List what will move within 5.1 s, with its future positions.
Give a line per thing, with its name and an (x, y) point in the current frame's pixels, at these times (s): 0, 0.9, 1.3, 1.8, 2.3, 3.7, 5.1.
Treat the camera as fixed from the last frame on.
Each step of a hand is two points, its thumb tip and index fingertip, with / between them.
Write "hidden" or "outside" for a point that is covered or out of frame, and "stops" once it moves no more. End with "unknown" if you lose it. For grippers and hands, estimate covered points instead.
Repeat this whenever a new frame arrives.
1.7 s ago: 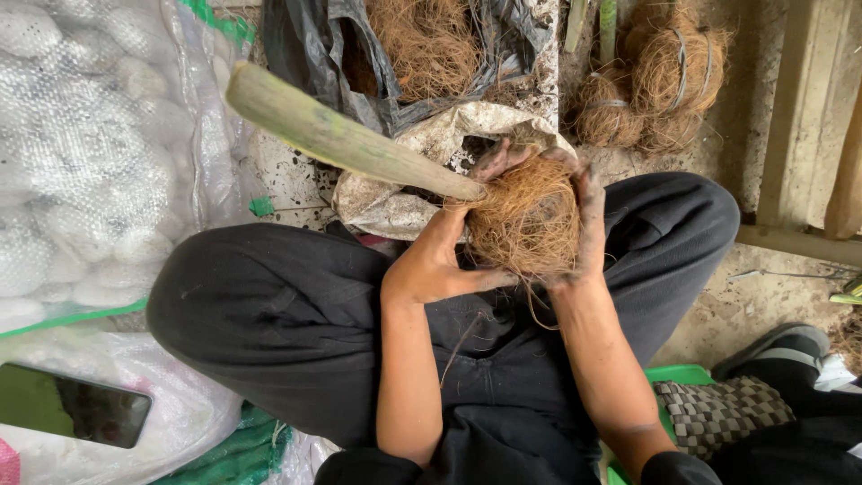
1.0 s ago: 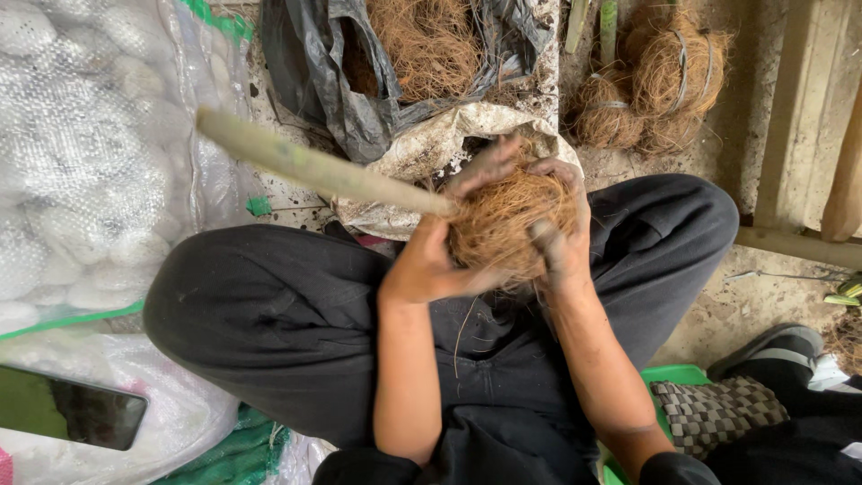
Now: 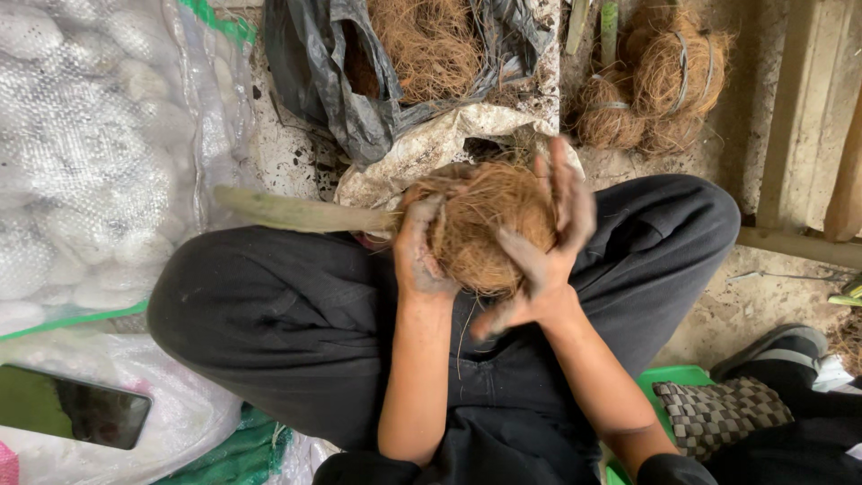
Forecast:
coconut fiber ball with snake plant leaf: (492, 226) (521, 220) (493, 222) (493, 223) (502, 224) (488, 207) (484, 218)
left hand: (431, 199)/(453, 184) (453, 205)/(493, 182) (427, 196)/(460, 177) (427, 189)/(456, 170) (434, 187)/(465, 182) (414, 183)/(443, 171) (426, 189)/(467, 188)
right hand: (517, 294)/(554, 200) (515, 255)/(548, 176) (497, 285)/(547, 181) (510, 266)/(548, 158) (606, 225)/(562, 122) (586, 236)/(602, 140) (516, 248)/(548, 147)

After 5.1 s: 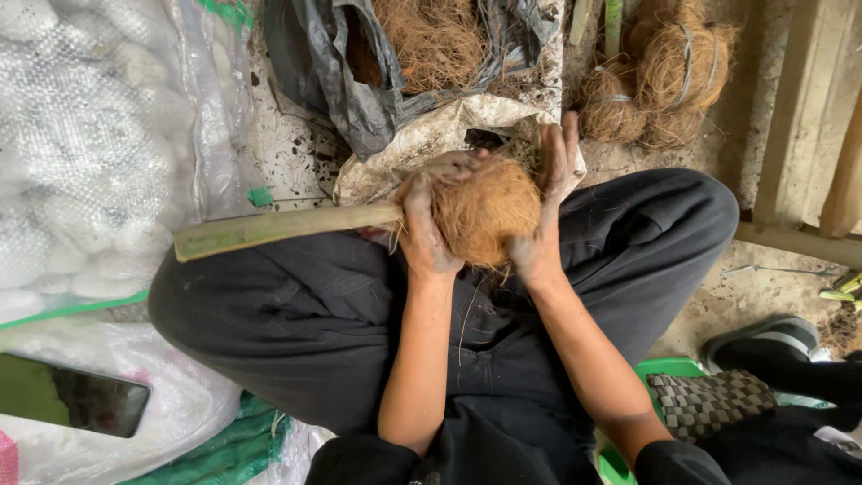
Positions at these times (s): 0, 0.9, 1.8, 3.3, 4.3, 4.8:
coconut fiber ball with snake plant leaf: (485, 210) (478, 194) (503, 202) (479, 165) (522, 190) (492, 210)
left hand: (427, 180)/(469, 180) (404, 154)/(444, 140) (449, 169)/(467, 157) (472, 162)/(438, 136) (508, 188)/(481, 113) (467, 204)/(476, 185)
right hand: (517, 241)/(551, 140) (502, 296)/(583, 181) (534, 220)/(523, 163) (531, 185)/(549, 175) (534, 228)/(550, 140) (545, 201)/(537, 167)

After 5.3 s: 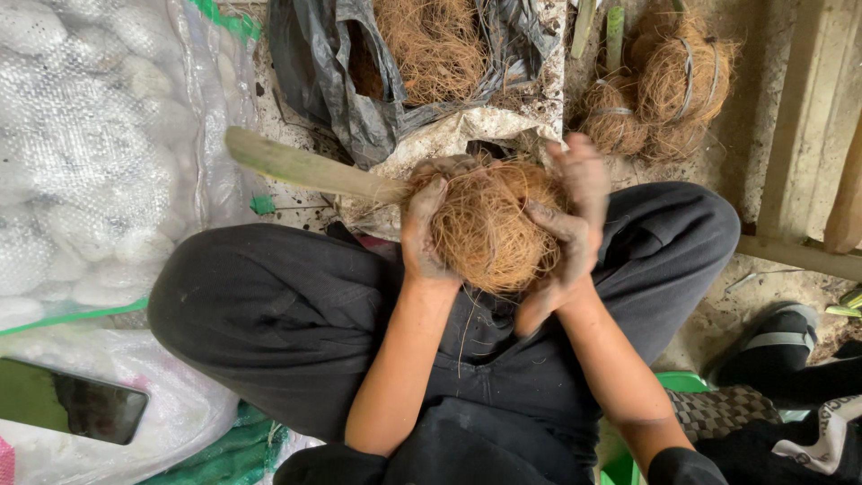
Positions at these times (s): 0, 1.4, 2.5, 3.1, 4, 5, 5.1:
coconut fiber ball with snake plant leaf: (490, 225) (522, 208) (473, 176) (480, 178) (483, 179) (449, 174) (453, 178)
loose tuft of coconut fiber: hidden hidden (453, 34) (452, 31) outside (485, 205) (480, 216)
left hand: (442, 189)/(457, 171) (500, 195)/(507, 160) (422, 155)/(387, 142) (432, 157)/(389, 158) (431, 157)/(404, 146) (376, 155)/(428, 127) (390, 156)/(433, 134)
right hand: (522, 298)/(540, 215) (584, 206)/(539, 165) (442, 76)/(450, 55) (517, 94)/(517, 45) (576, 21)/outside (513, 239)/(525, 193) (508, 234)/(524, 188)

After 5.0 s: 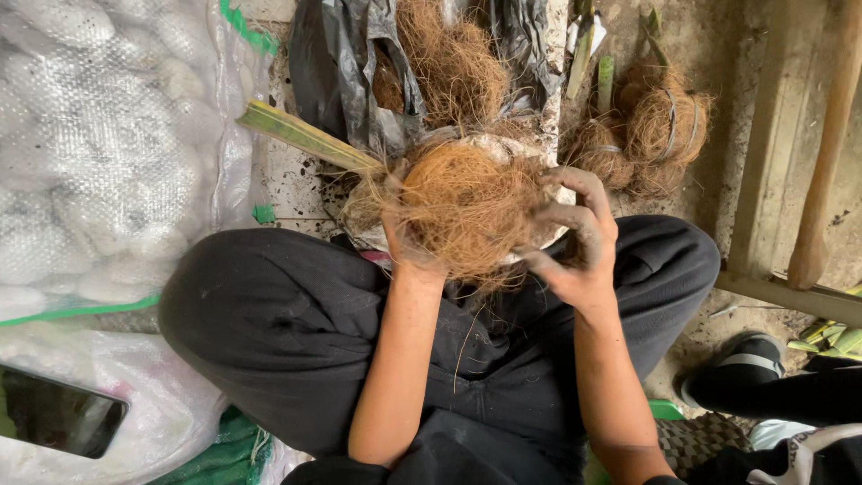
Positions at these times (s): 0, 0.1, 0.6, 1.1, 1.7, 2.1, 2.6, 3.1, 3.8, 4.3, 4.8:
coconut fiber ball with snake plant leaf: (453, 195) (458, 199) (460, 196) (454, 200) (470, 206) (493, 219) (565, 203) (532, 221) (499, 215) (546, 241) (517, 255)
loose tuft of coconut fiber: (488, 226) (482, 237) (486, 256) (493, 266) (513, 248) hidden hidden hidden hidden hidden hidden
left hand: (384, 172)/(435, 150) (397, 174)/(439, 157) (400, 171)/(440, 151) (389, 175)/(429, 154) (411, 176)/(455, 157) (433, 191)/(469, 175) (474, 218)/(461, 159) (502, 279)/(485, 145) (446, 209)/(481, 174) (491, 261)/(476, 136) (488, 227)/(499, 198)
right hand: (515, 259)/(529, 217) (510, 255)/(527, 212) (524, 252)/(525, 222) (598, 254)/(534, 264) (516, 237)/(535, 221) (487, 288)/(547, 185) (615, 230)/(592, 170) (597, 219)/(537, 177) (527, 292)/(605, 229) (609, 237)/(571, 193) (615, 231)/(601, 151)

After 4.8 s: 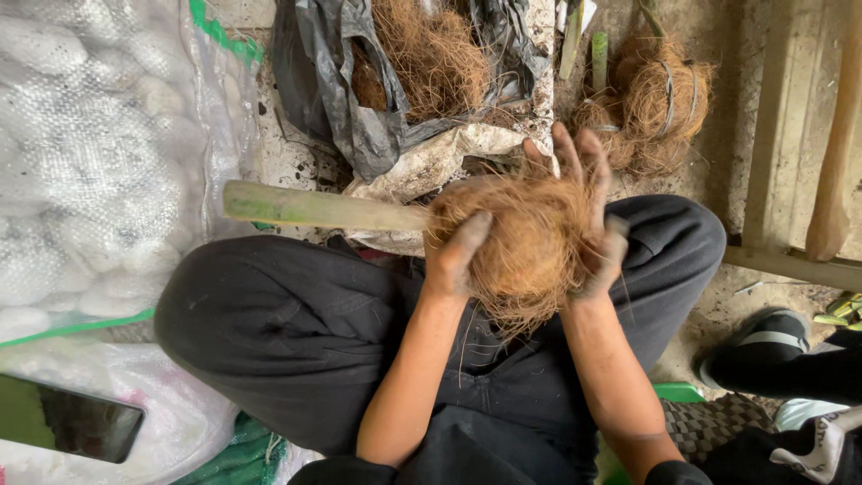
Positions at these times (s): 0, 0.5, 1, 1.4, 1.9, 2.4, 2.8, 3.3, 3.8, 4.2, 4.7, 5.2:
coconut fiber ball with snake plant leaf: (512, 245) (523, 238) (521, 233) (496, 225) (510, 233) (517, 232) (508, 227) (495, 230) (509, 237) (511, 236) (509, 228) (485, 227)
left hand: (480, 219)/(491, 188) (500, 218)/(506, 191) (521, 224)/(514, 188) (454, 197)/(467, 179) (467, 201)/(468, 186) (499, 203)/(504, 194) (471, 197)/(481, 181) (445, 198)/(465, 185) (450, 200)/(489, 195) (479, 206)/(506, 198) (453, 201)/(483, 176) (422, 194)/(453, 180)
right hand: (606, 214)/(592, 133) (559, 217)/(554, 174) (562, 230)/(541, 189) (546, 246)/(554, 162) (578, 221)/(581, 157) (548, 227)/(547, 176) (498, 270)/(518, 200) (502, 308)/(527, 209) (557, 255)/(557, 163) (536, 218)/(527, 190) (501, 250)/(513, 200) (488, 299)/(512, 214)

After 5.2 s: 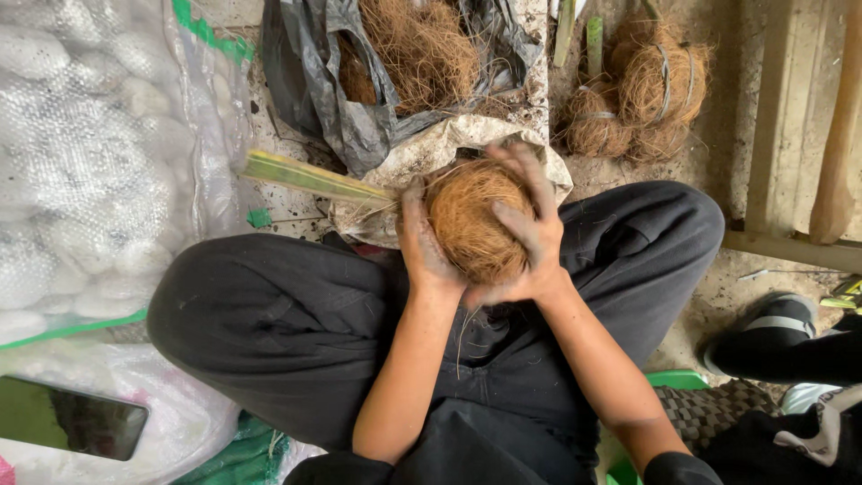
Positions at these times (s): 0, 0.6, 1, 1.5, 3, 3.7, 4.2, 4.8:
coconut fiber ball with snake plant leaf: (478, 218) (479, 220) (490, 213) (503, 226) (483, 221) (478, 222) (490, 221) (486, 221)
left hand: (415, 188)/(446, 172) (411, 191)/(445, 174) (439, 188)/(465, 183) (450, 189)/(481, 181) (420, 192)/(451, 177) (414, 192)/(447, 174) (428, 187)/(457, 180) (422, 193)/(455, 187)
right hand: (482, 291)/(503, 205) (493, 299)/(521, 202) (522, 231)/(522, 160) (508, 239)/(515, 175) (512, 295)/(529, 177) (490, 289)/(508, 204) (542, 231)/(533, 162) (517, 259)/(534, 157)

